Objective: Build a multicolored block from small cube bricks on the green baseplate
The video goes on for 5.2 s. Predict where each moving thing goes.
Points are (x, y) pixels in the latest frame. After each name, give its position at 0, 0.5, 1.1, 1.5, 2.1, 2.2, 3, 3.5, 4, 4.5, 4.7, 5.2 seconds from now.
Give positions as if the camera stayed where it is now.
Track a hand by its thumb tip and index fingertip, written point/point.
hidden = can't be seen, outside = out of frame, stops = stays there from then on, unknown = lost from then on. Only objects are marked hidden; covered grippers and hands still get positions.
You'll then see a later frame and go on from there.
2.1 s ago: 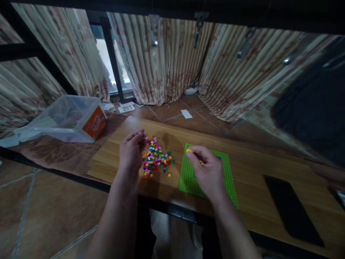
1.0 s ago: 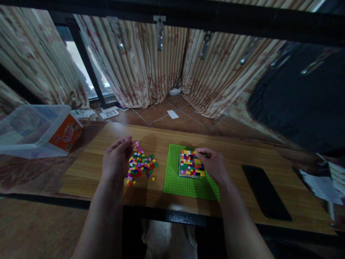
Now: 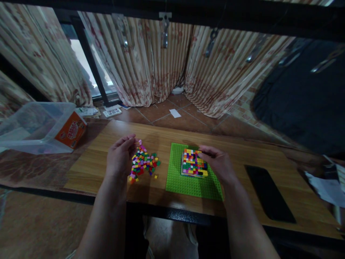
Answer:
yellow cube brick: (156, 176) (156, 176) (171, 164) (184, 153) (196, 153) (196, 153) hidden hidden hidden hidden hidden hidden
green cube brick: (158, 163) (158, 163) (158, 163) (158, 163) (158, 163) (158, 163) (158, 163) (158, 163) (160, 161) (161, 159) (165, 153) (177, 152)
left hand: (135, 140)/(134, 137) (134, 139)/(132, 138) (133, 140)/(131, 138) (134, 140)/(133, 138) (137, 140)/(136, 138) (137, 140)/(136, 138) (141, 141)/(139, 140) (145, 142)/(142, 142) (155, 164)/(163, 161) (159, 162)/(165, 162) (167, 157)/(169, 155) (181, 155)/(181, 156)
right hand: (198, 153)/(199, 148) (160, 171)/(155, 172) (157, 178)/(153, 182) (186, 155)/(184, 155) (198, 154)/(195, 154) (198, 154)/(195, 154) (198, 148)/(198, 148) (196, 149)/(193, 153) (201, 147)/(197, 150) (204, 146)/(200, 149) (198, 149)/(193, 147) (181, 155)/(176, 152)

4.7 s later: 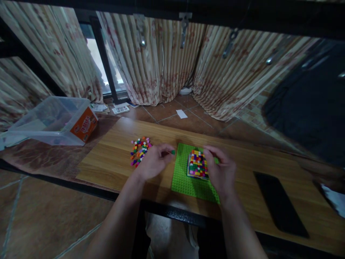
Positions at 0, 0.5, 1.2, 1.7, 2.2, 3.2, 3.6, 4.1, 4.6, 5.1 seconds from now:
green cube brick: (173, 152) (186, 152) (210, 154) hidden hidden hidden hidden hidden hidden hidden
left hand: (175, 156)/(177, 155) (190, 155)/(189, 156) (185, 156)/(186, 157) (186, 159)/(185, 158) (186, 159)/(185, 158) (189, 161)/(189, 161) (190, 159)/(192, 160) (194, 156)/(192, 161) (194, 153)/(192, 162) (195, 159)/(191, 167)
right hand: (207, 151)/(202, 148) (190, 156)/(185, 152) (212, 155)/(211, 154) (207, 156)/(206, 156) (211, 153)/(210, 152) (205, 152)/(203, 153) (214, 151)/(209, 149) (190, 160)/(187, 155) (192, 159)/(188, 155) (215, 153)/(214, 153)

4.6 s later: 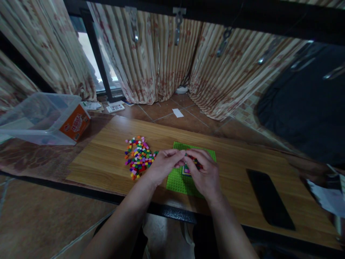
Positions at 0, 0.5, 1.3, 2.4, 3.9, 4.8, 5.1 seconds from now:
green cube brick: hidden hidden hidden hidden (189, 152) (198, 155) hidden
left hand: (188, 152)/(187, 161) (189, 158)/(186, 166) (187, 160)/(186, 167) (158, 152)/(157, 154) (188, 154)/(187, 151) (185, 154)/(182, 152) (186, 154)/(183, 153)
right hand: (187, 158)/(183, 154) (209, 151)/(209, 151) (203, 155)/(205, 152) (208, 151)/(206, 151) (195, 155)/(191, 153) (198, 156)/(199, 154) (198, 157)/(200, 153)

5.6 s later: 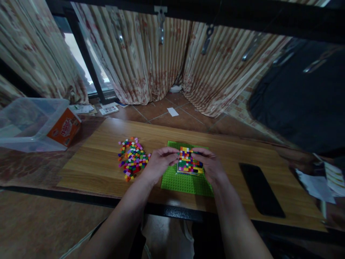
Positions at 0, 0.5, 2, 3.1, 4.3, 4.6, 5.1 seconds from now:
orange cube brick: hidden hidden hidden hidden (181, 151) (203, 151) (196, 153)
left hand: (181, 156)/(181, 154) (185, 158)/(184, 153) (180, 157)/(182, 157) (151, 155)/(154, 156) (183, 149)/(180, 149) (178, 147)/(176, 148) (181, 150)/(178, 151)
right hand: (191, 155)/(194, 151) (189, 157)/(185, 153) (192, 156)/(193, 151) (196, 151)/(197, 149) (182, 156)/(179, 154) (202, 152)/(201, 149) (197, 156)/(193, 152)

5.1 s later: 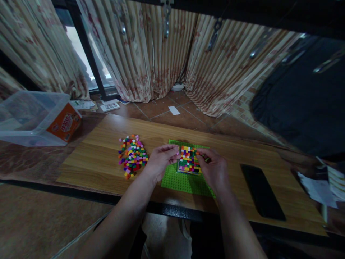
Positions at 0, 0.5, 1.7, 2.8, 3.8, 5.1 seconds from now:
left hand: (182, 149)/(179, 149) (182, 150)/(179, 149) (181, 150)/(180, 150) (188, 155)/(185, 153) (188, 153)/(185, 152) (184, 151)/(182, 152)
right hand: (198, 155)/(194, 152) (198, 155)/(193, 153) (197, 149)/(196, 146) (187, 156)/(185, 154) (193, 156)/(190, 153) (198, 156)/(201, 151)

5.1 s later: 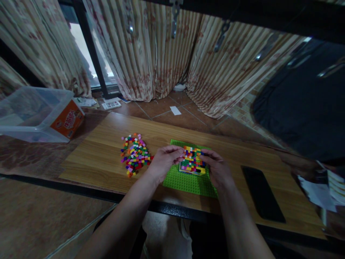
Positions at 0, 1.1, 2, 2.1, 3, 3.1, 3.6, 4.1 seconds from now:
pink cube brick: hidden (187, 155) (198, 157) (198, 157) (202, 155) (200, 156) stops
right hand: (199, 156)/(203, 152) (187, 158)/(186, 154) (201, 157)/(199, 157) (199, 157)/(199, 157) (203, 154)/(202, 154) (200, 155)/(201, 153) stops

